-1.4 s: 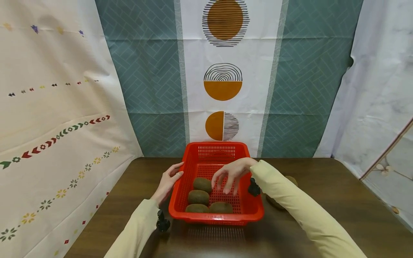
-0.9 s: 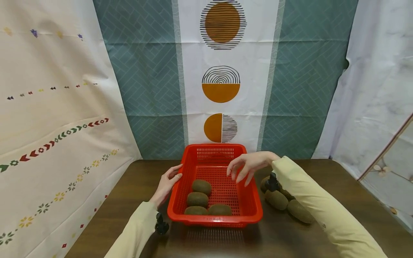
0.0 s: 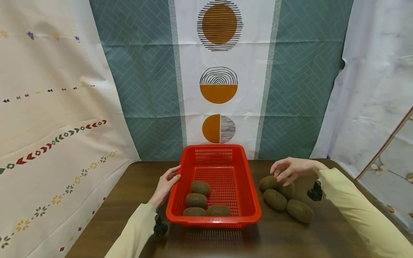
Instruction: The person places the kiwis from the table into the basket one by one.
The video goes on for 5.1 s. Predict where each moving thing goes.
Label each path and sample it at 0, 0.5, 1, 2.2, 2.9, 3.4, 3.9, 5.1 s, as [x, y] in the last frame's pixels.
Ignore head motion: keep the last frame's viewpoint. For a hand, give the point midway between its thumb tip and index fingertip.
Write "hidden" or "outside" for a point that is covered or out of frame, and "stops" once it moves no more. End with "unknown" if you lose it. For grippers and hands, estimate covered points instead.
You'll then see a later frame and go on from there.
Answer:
brown kiwi: [286, 188] [286, 188] [286, 188] [287, 186] [286, 175] [272, 168] [254, 165] [219, 191]
right hand: [275, 176] [289, 177] [288, 181] [284, 181] [282, 171] [268, 165] [249, 161] [213, 191]

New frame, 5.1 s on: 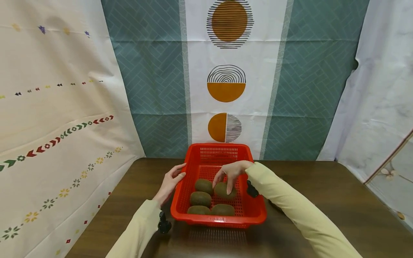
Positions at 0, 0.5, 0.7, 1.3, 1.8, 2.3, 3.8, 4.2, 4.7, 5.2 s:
right hand: [218, 190] [219, 196] [218, 198] [217, 197] [216, 188] [221, 172] [274, 170] [277, 177] [275, 181] [274, 183]

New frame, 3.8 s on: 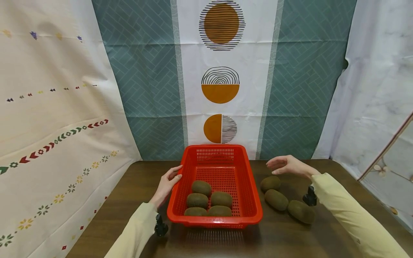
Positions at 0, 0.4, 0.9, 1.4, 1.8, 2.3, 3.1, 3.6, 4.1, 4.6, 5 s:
brown kiwi: [270, 184] [270, 184] [270, 184] [270, 184] [269, 181] [266, 171] [258, 152] [231, 149] [211, 156] [205, 167] [205, 171]
right hand: [269, 169] [273, 176] [270, 180] [269, 183] [268, 179] [268, 169] [260, 152] [232, 147] [210, 156] [204, 166] [203, 170]

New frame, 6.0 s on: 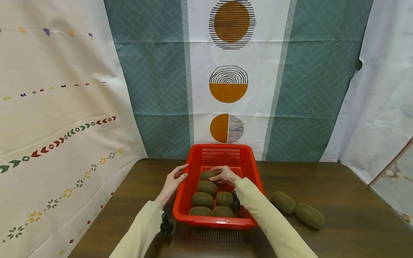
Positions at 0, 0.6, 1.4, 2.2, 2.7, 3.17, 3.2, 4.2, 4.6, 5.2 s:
brown kiwi: [309, 216] [309, 216] [309, 216] [309, 216] [309, 216] [309, 216] [309, 216] [313, 214] [306, 199] [270, 176]
right hand: [208, 175] [212, 168] [236, 150] [276, 169] [296, 186] [304, 201] [304, 202] [306, 207] [300, 193] [263, 172]

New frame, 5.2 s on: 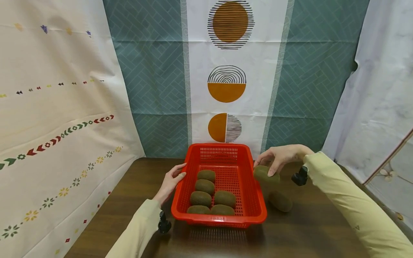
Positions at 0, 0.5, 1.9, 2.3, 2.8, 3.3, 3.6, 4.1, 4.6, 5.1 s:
brown kiwi: [267, 175] [239, 172] [225, 185] stops
right hand: [260, 171] [232, 169] [218, 184] [219, 180] [225, 168] [241, 161] [254, 161] [269, 174] [277, 187] [278, 195]

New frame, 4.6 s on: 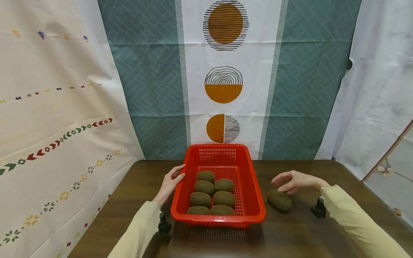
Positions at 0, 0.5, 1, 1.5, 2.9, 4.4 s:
brown kiwi: [279, 200] [279, 200] [279, 200] [279, 200] [244, 162] [224, 173]
right hand: [275, 186] [276, 193] [275, 195] [274, 194] [240, 159] [220, 171]

